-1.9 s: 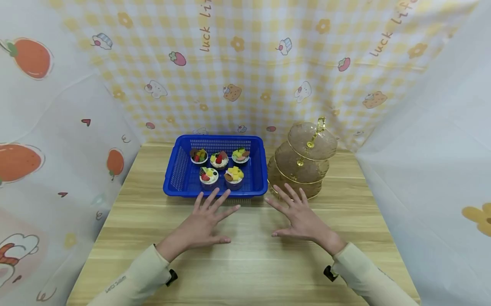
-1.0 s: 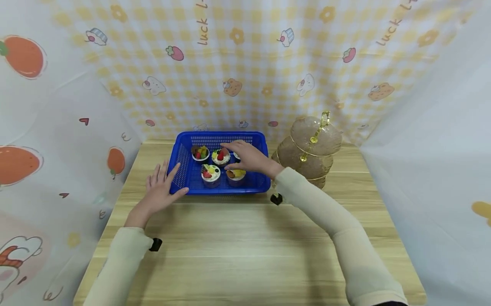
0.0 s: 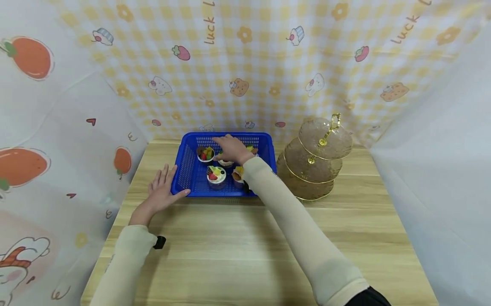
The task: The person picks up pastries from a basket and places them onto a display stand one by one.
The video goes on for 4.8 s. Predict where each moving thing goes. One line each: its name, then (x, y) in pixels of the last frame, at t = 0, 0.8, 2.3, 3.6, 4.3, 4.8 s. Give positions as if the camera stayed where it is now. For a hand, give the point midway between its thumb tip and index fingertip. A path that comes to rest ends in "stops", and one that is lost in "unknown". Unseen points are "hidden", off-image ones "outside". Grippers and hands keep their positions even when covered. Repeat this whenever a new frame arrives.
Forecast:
chocolate cupcake with mixed fruit: (206, 155) (206, 155) (204, 156) (219, 146) (276, 140) (311, 133)
right hand: (209, 149) (206, 152) (202, 158) (217, 147) (272, 142) (308, 134)

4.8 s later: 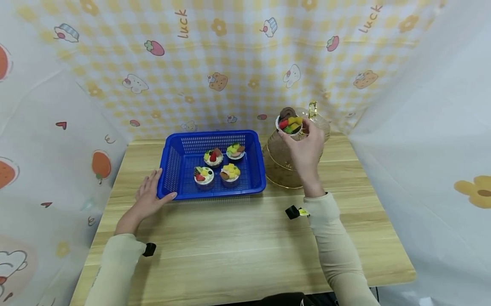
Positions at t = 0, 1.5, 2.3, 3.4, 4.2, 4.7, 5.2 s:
right hand: (287, 125) (293, 127) (294, 129) (233, 154) (211, 151) (211, 152) (211, 158)

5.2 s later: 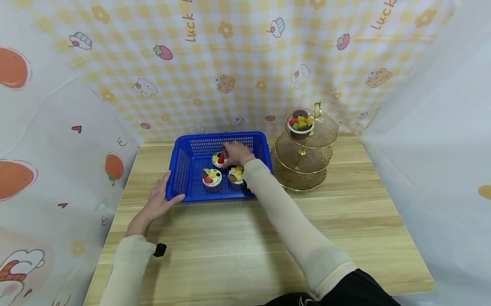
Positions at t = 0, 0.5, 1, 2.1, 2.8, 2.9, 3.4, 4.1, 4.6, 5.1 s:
cream cupcake with strawberry and pink wafer: (221, 159) (221, 159) (220, 159) (220, 150) (249, 156) (257, 159) (314, 152) (334, 125) (328, 126) (327, 127)
right hand: (219, 160) (217, 158) (217, 160) (217, 148) (247, 154) (256, 156) (317, 151) (338, 122) (331, 123) (331, 124)

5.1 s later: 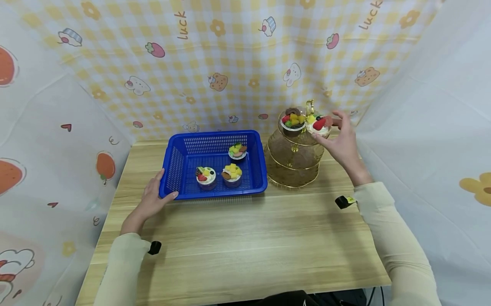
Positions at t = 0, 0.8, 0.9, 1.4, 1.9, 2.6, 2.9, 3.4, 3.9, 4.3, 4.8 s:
cupcake with green and yellow fruit: (238, 151) (238, 151) (238, 151) (238, 151) (238, 151) (236, 152) (235, 152) (235, 152) (235, 152) (230, 145) (224, 142)
right hand: (322, 121) (324, 135) (318, 146) (262, 163) (235, 142) (234, 142) (233, 144) (233, 145) (234, 145) (227, 142) (222, 139)

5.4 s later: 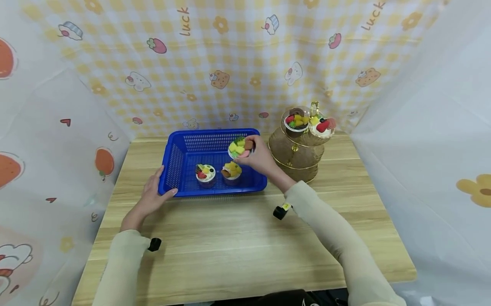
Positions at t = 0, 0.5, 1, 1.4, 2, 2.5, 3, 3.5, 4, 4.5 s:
cupcake with green and yellow fruit: (240, 149) (277, 163) (291, 155) (290, 149) (286, 146) stops
right hand: (237, 149) (273, 162) (291, 155) (290, 150) (286, 145) (284, 145) (283, 146) (289, 155) (278, 161) (234, 154)

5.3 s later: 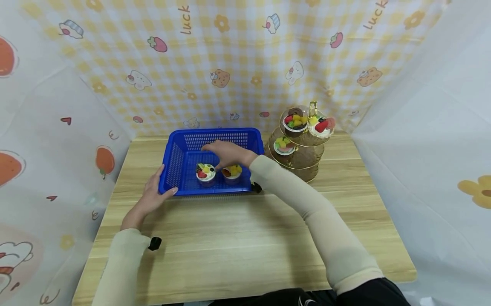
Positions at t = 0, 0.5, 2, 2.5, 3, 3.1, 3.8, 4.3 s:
cream cupcake with berries in purple cup: (206, 173) (206, 173) (206, 173) (203, 166) (201, 145) (203, 143) (243, 153) (294, 164)
right hand: (203, 161) (200, 166) (198, 171) (196, 163) (195, 140) (198, 138) (241, 152) (293, 165)

